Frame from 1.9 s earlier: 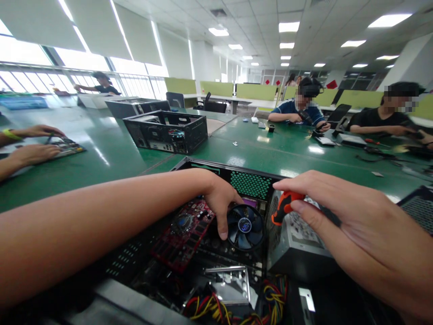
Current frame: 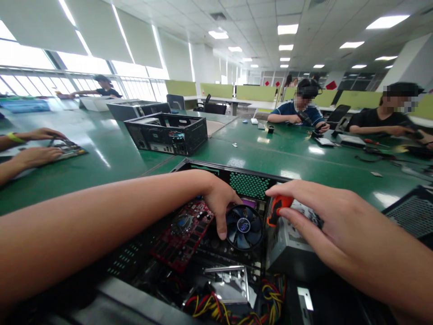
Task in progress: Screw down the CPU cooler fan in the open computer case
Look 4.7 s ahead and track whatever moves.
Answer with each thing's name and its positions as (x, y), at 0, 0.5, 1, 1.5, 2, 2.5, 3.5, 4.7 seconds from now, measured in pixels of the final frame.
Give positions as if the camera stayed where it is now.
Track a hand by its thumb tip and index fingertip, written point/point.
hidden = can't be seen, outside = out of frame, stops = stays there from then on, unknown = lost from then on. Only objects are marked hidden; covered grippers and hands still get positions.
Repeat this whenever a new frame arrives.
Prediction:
orange and black screwdriver: (276, 213) (258, 235) (254, 232) (255, 231) (253, 229) (252, 229) (254, 224) (277, 220)
right hand: (285, 207)/(264, 202) (280, 230)/(254, 229) (274, 227)/(247, 230) (280, 266)/(272, 251) (276, 223)/(247, 216) (276, 220)/(248, 223) (278, 219)/(251, 216) (273, 219)/(271, 222)

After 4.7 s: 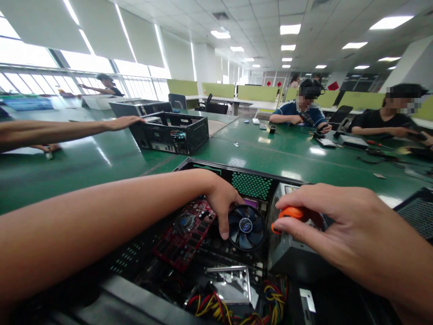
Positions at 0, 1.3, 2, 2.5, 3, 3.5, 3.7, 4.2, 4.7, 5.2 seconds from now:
orange and black screwdriver: (283, 219) (259, 230) (258, 232) (259, 233) (263, 232) (284, 213) (283, 213) (280, 214) (282, 220) (282, 231)
left hand: (221, 248)/(245, 227) (221, 237)/(245, 221) (223, 239)/(246, 222) (224, 238)/(246, 222) (221, 237)/(245, 222) (221, 242)/(246, 226) (223, 242)/(247, 227) (222, 243)/(247, 225) (224, 245)/(247, 226) (220, 243)/(245, 224)
right hand: (279, 218)/(277, 221) (287, 228)/(258, 223) (280, 231)/(255, 236) (280, 238)/(259, 248) (285, 239)/(255, 223) (299, 209)/(274, 200) (298, 211)/(267, 200) (296, 208)/(269, 201) (286, 216)/(272, 218) (287, 237)/(289, 232)

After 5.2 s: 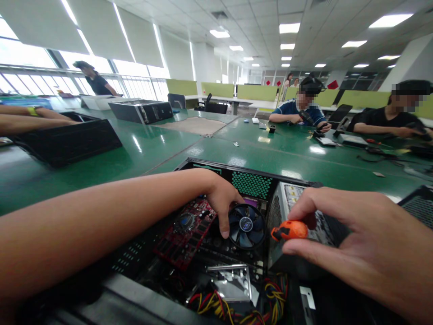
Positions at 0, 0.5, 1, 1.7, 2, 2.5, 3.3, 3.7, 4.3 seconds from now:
orange and black screwdriver: (282, 232) (279, 217) (260, 238) (260, 233) (257, 234) (262, 242) (281, 213) (279, 215) (280, 217)
left hand: (219, 244)/(244, 225) (221, 246)/(246, 227) (219, 238)/(243, 222) (227, 239)/(245, 221) (224, 238)/(246, 222) (221, 239)/(244, 224) (216, 242)/(243, 225) (218, 244)/(243, 226) (223, 248)/(245, 227)
right hand: (288, 238)/(289, 232) (295, 217)/(270, 207) (286, 248)/(271, 242) (272, 233)/(253, 235) (273, 237)/(255, 240) (273, 245)/(276, 245) (299, 222)/(276, 208) (297, 207)/(273, 202) (287, 214)/(270, 212)

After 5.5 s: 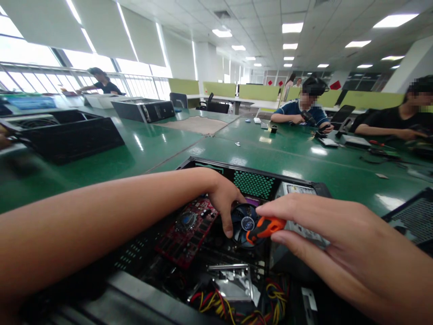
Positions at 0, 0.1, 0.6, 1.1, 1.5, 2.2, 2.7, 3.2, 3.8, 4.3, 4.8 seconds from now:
orange and black screwdriver: (258, 232) (258, 231) (258, 234) (258, 238) (284, 216) (282, 218) (282, 219) (282, 219) (283, 226) (281, 231) (260, 237)
right hand: (278, 229)/(254, 226) (279, 227)/(256, 224) (276, 234)/(251, 230) (292, 251)/(269, 217) (308, 211)/(287, 191) (295, 210)/(274, 205) (299, 212)/(278, 208) (299, 212)/(276, 207) (291, 221)/(280, 224) (288, 231)/(298, 238) (281, 237)/(257, 237)

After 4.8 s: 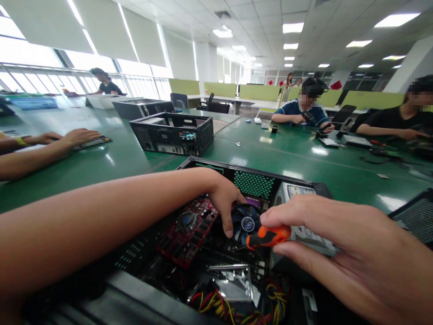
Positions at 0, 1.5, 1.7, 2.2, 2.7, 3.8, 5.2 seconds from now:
orange and black screwdriver: (260, 239) (267, 231) (280, 216) (279, 219) (279, 219) (281, 218) (260, 235)
right hand: (282, 239)/(258, 238) (291, 228)/(270, 220) (294, 212)/(277, 203) (292, 209)/(273, 208) (291, 209)/(270, 205) (294, 214)/(266, 204) (284, 236)/(256, 228)

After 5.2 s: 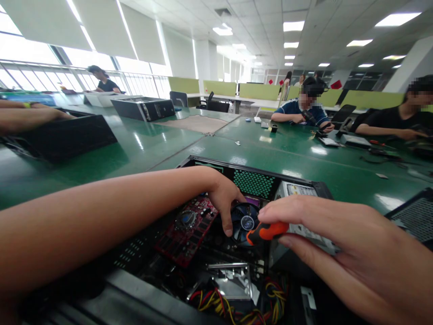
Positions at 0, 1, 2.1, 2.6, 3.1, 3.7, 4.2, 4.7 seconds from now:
orange and black screwdriver: (260, 234) (264, 244) (266, 234) (268, 236) (283, 215) (280, 220) (282, 221) (281, 217)
right hand: (284, 235)/(256, 227) (293, 262)/(277, 245) (290, 236)/(260, 235) (281, 237)/(275, 237) (297, 213)/(271, 198) (291, 211)/(268, 198) (286, 216)/(278, 216) (293, 211)/(266, 198)

